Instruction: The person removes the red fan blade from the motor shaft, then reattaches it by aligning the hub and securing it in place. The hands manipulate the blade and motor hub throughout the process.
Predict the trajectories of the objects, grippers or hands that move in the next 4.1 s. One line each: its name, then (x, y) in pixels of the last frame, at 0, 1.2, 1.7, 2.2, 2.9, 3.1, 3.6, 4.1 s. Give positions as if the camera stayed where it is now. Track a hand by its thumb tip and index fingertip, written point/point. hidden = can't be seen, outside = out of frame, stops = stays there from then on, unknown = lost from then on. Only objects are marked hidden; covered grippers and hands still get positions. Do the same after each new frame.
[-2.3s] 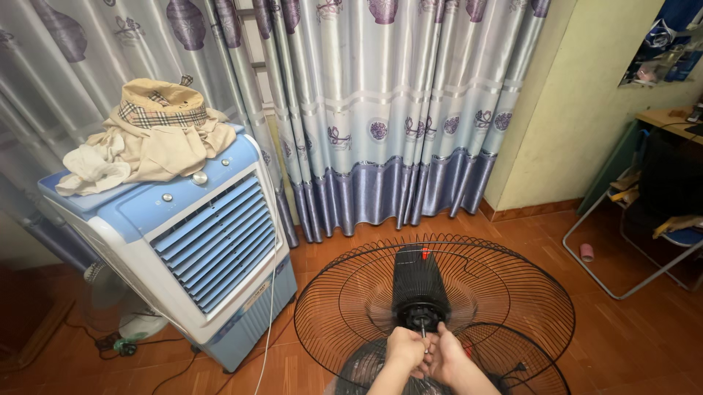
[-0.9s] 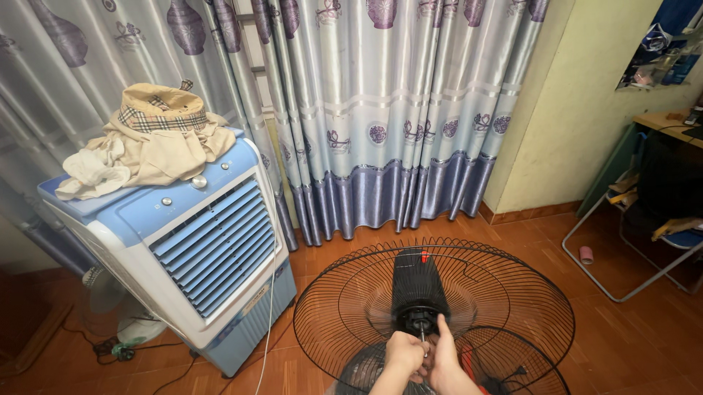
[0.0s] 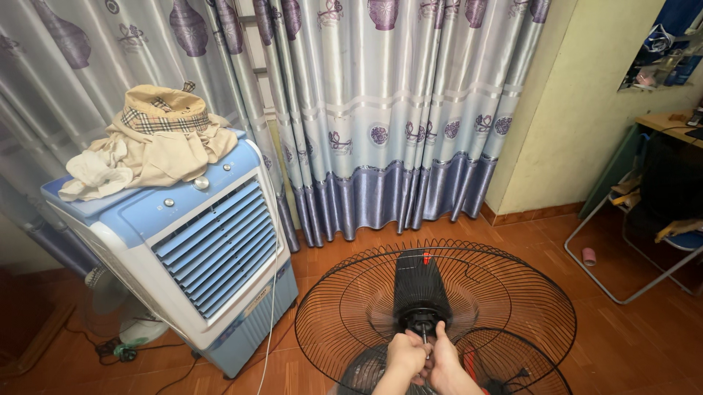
right hand: (444, 323)/(415, 331) (429, 313)/(431, 339) (437, 317)/(426, 340) (439, 319)/(421, 338) (442, 324)/(415, 339) (442, 325)/(414, 338) stops

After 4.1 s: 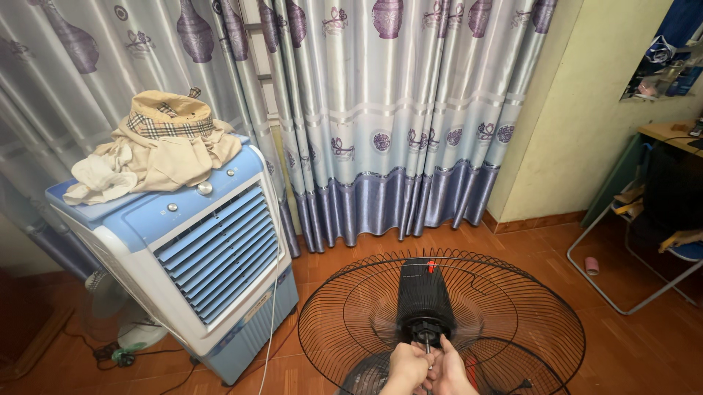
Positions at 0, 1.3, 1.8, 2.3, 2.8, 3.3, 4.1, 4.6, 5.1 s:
right hand: (444, 334)/(413, 343) (449, 324)/(427, 354) (440, 326)/(425, 348) (440, 328)/(423, 345) (444, 334)/(417, 346) (435, 326)/(425, 351) (442, 328)/(413, 346) (445, 331)/(410, 343) (446, 332)/(411, 340)

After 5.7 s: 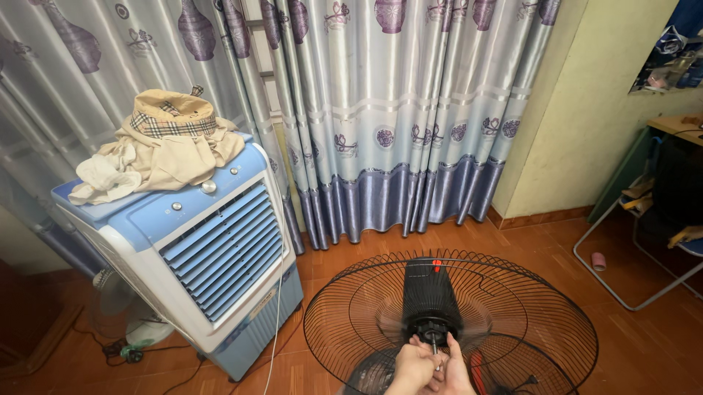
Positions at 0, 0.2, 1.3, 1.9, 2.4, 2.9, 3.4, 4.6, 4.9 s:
left hand: (440, 355)/(442, 365) (438, 354)/(441, 364) (400, 288)/(383, 261) (391, 253)/(383, 245) (377, 261)/(375, 255) (376, 258)/(372, 254) (380, 263)/(372, 249) (369, 268)/(362, 249) (370, 272)/(363, 251)
right hand: (452, 338)/(416, 344) (450, 330)/(412, 339) (537, 277)/(542, 266) (528, 267)/(531, 263) (534, 273)/(534, 263) (529, 267)/(530, 260) (439, 335)/(442, 347) (431, 339)/(426, 351) (432, 339)/(429, 351)

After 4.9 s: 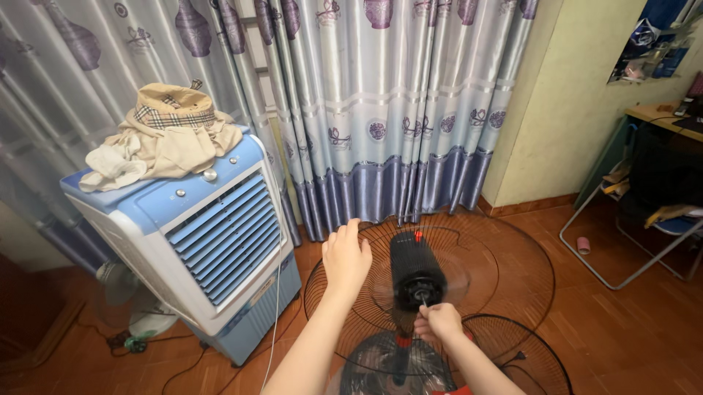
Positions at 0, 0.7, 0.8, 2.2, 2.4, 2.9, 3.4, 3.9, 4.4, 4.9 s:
left hand: (363, 240)/(356, 222) (363, 245)/(355, 220) (362, 246)/(356, 219) (432, 314)/(430, 325) (430, 311)/(430, 321) (428, 314)/(428, 323) (425, 317)/(426, 327) (425, 316)/(429, 318) (427, 317)/(426, 328) (427, 316)/(426, 324)
right hand: (422, 308)/(419, 320) (422, 305)/(419, 316) (422, 305)/(418, 313) (431, 285)/(427, 310) (431, 286)/(424, 309) (434, 291)/(425, 310) (424, 287)/(427, 319) (433, 306)/(418, 314) (436, 293)/(419, 311) (433, 306)/(415, 307)

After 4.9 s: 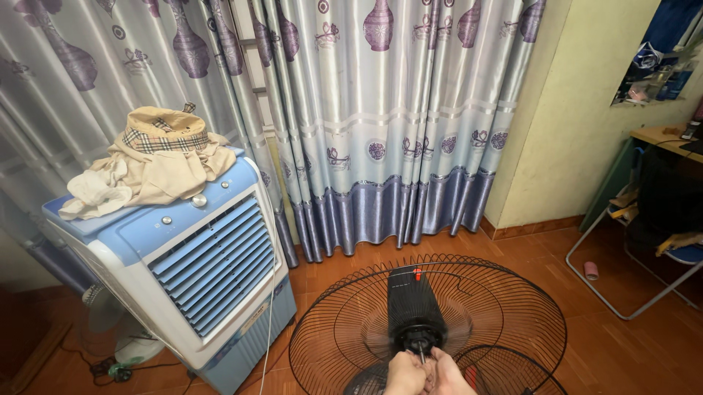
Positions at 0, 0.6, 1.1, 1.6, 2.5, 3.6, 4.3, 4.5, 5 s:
right hand: (434, 349)/(415, 350) (436, 345)/(419, 349) (433, 330)/(423, 362) (434, 330)/(426, 357) (437, 333)/(420, 358) (438, 335)/(417, 356) (417, 348)/(417, 368) (417, 349)/(420, 362) (423, 355)/(416, 353)

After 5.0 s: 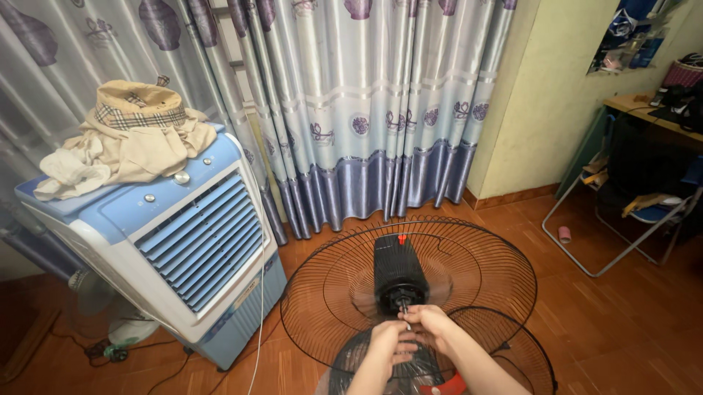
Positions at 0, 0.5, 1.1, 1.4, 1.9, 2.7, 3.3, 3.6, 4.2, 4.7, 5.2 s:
black plastic locking nut: (402, 300) (404, 303) (401, 300) (405, 300) (407, 294) (406, 275) (404, 266) (404, 266) (399, 265) (395, 258) (394, 251)
left hand: (404, 324)/(409, 326) (384, 341)/(392, 348) (410, 323)/(414, 320) (415, 328)/(416, 321) (414, 325)/(417, 314) (408, 287)/(412, 288) (407, 276)/(414, 277) (408, 282)/(413, 279) (402, 283)/(407, 280) (397, 280)/(400, 268) (393, 269)/(390, 263)
right hand: (406, 315)/(400, 314) (406, 309)/(397, 311) (403, 307)/(398, 312) (406, 305)/(400, 311) (407, 300)/(402, 306) (405, 278)/(405, 283) (403, 268)/(407, 271) (403, 269)/(406, 273) (399, 267)/(402, 272) (396, 261)/(396, 267) (394, 256)/(387, 262)

